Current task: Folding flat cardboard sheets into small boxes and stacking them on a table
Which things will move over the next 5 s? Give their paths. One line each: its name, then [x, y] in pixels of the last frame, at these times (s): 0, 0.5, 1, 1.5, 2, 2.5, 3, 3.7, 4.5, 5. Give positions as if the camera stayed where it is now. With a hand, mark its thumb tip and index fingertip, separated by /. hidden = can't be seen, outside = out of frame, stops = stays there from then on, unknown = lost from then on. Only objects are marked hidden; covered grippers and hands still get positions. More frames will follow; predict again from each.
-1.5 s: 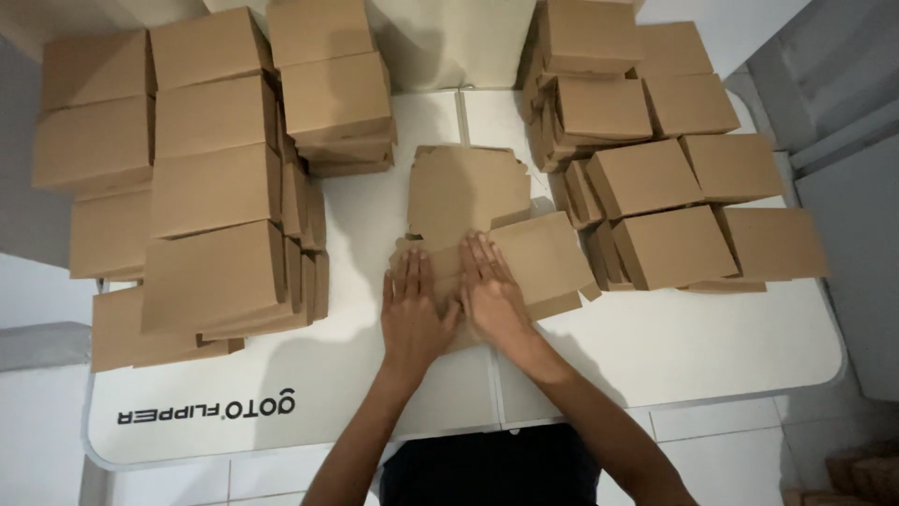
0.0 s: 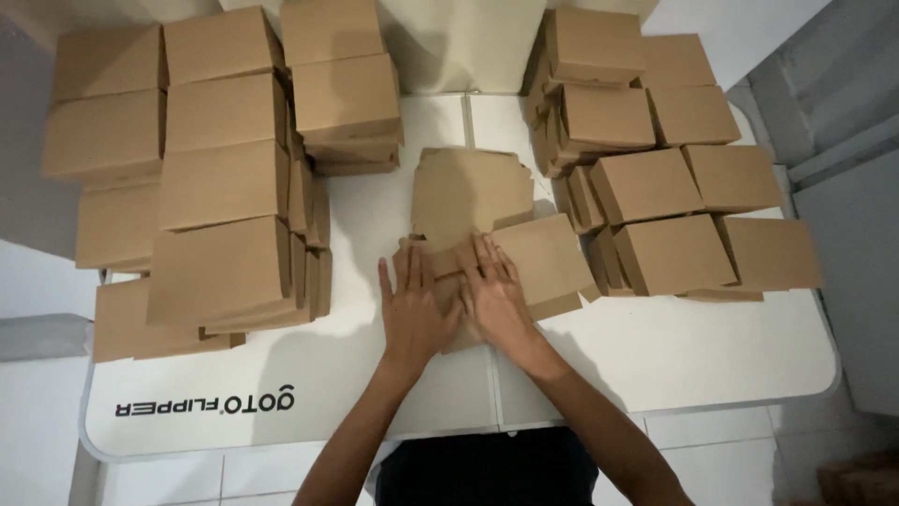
flat die-cut brown cardboard sheet: [497, 281] [494, 284] [502, 293] [497, 290] [498, 285] [497, 286] [497, 293] [498, 294] [480, 285] [480, 288]
left hand: [460, 295]/[428, 254] [452, 300]/[420, 258] [400, 275]/[384, 248] [406, 266]/[406, 247] [404, 259]/[405, 248] [408, 289]/[414, 267] [415, 302]/[410, 263] [416, 303]/[400, 268] [395, 301]/[380, 285] [413, 349]/[407, 355]
right hand: [464, 280]/[462, 254] [464, 283]/[463, 244] [430, 264]/[426, 244] [434, 268]/[424, 242] [419, 259]/[415, 246] [415, 285]/[412, 272] [424, 298]/[416, 263] [424, 301]/[420, 263] [473, 291]/[468, 256] [550, 257]/[549, 236]

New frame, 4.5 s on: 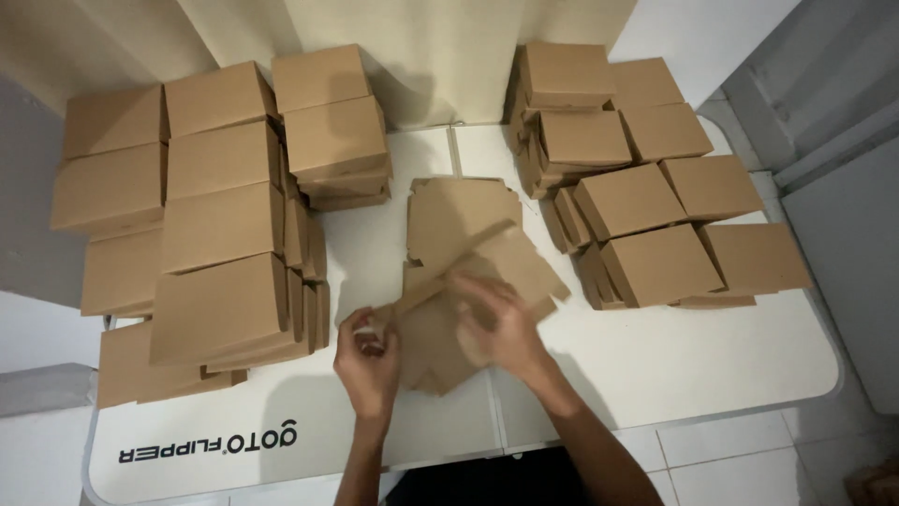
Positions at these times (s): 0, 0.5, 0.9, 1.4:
left hand: [389, 326]/[373, 311] [407, 372]/[402, 378] [459, 260]/[452, 259] [512, 222]/[506, 235]
right hand: [462, 311]/[455, 277] [538, 274]/[536, 255] [517, 250]/[522, 239] [521, 251]/[521, 234]

